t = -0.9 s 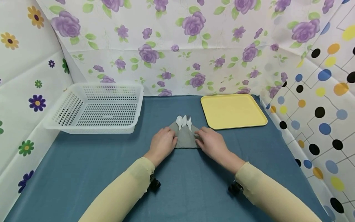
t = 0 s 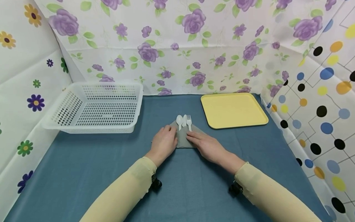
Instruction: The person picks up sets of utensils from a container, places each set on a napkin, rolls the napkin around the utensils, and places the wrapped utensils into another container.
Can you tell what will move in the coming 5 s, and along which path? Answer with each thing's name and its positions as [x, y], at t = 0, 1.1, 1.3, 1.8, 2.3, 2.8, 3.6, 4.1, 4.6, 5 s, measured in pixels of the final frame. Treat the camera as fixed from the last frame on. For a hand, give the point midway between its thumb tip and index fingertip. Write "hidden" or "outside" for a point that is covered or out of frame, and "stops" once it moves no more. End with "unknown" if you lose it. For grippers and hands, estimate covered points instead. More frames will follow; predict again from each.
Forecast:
left hand: [174, 134] [187, 147] stops
right hand: [187, 140] [188, 139] [189, 139] [192, 141] [197, 142] [202, 141] [205, 140] [206, 144] [206, 141] [201, 144]

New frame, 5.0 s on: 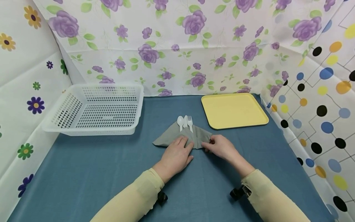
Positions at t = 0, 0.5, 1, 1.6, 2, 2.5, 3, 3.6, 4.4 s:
left hand: [191, 148] [191, 148] [191, 149] [189, 149] [188, 150] [182, 152] stops
right hand: [202, 145] [198, 143] [193, 141] [190, 141] [188, 141] [191, 143] [190, 145] [190, 148] [195, 153]

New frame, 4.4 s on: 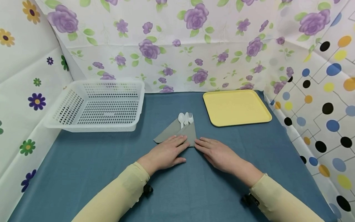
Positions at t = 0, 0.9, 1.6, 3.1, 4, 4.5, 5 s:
right hand: [197, 150] [191, 148] stops

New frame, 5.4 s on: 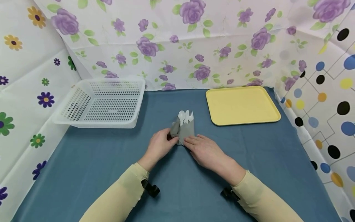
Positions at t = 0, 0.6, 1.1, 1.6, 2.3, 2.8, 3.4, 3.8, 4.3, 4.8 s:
left hand: [173, 138] [181, 137] [182, 137] [184, 138] [186, 144] [187, 145] [185, 144] [185, 140] [185, 140] [186, 146]
right hand: [185, 147] [186, 147] [187, 146] [188, 148] [193, 152] [192, 143] [193, 146] stops

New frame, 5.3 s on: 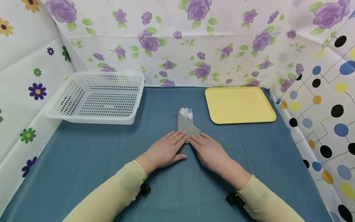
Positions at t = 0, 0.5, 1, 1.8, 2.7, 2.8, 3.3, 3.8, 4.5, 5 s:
left hand: [185, 146] [182, 149] [182, 147] [178, 133] [178, 134] [178, 134] [179, 134] [180, 133] stops
right hand: [190, 144] [190, 143] [190, 144] [190, 144] [188, 138] [189, 137] [189, 136] stops

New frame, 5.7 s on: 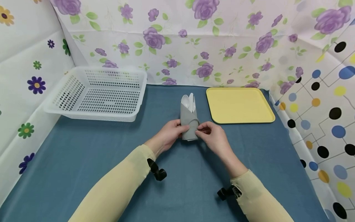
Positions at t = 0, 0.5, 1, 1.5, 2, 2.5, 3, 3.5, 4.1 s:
white plastic utensil set: [189, 103] [188, 103] [188, 103] [189, 105] [190, 105] [189, 106] [189, 106] [188, 106] [181, 105]
right hand: [194, 130] [193, 127] [194, 125] [196, 124] [198, 124] [196, 123] [193, 127] [192, 127] [190, 125]

